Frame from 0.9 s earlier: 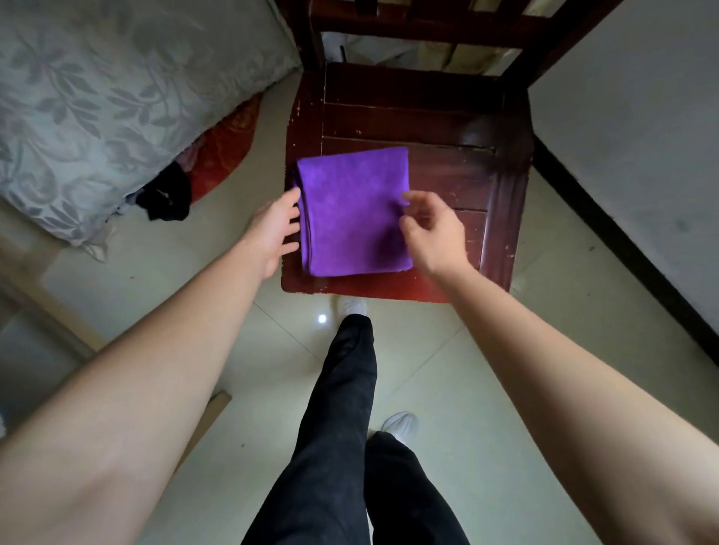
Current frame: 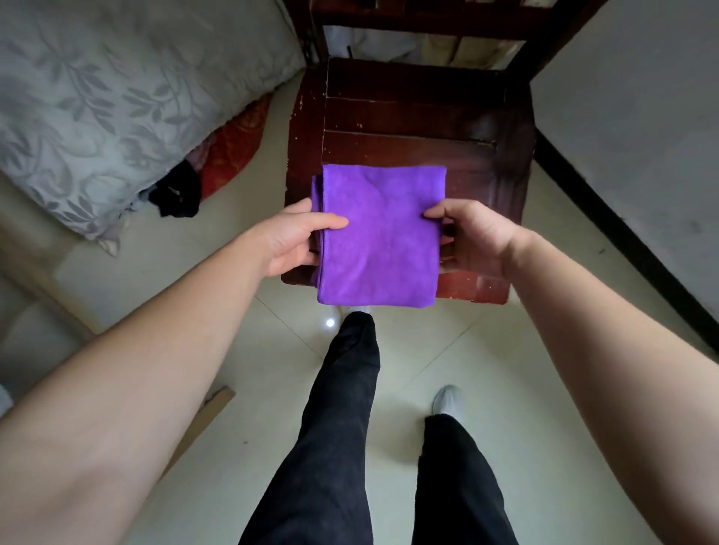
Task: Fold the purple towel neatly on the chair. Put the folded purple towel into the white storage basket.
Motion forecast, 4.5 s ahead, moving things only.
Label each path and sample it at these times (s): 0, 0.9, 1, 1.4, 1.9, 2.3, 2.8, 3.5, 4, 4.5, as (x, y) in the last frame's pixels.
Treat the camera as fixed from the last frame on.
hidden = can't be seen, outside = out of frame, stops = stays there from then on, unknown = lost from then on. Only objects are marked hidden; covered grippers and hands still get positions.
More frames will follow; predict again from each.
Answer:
folded purple towel: (380, 235) hidden hidden hidden outside outside outside outside outside outside

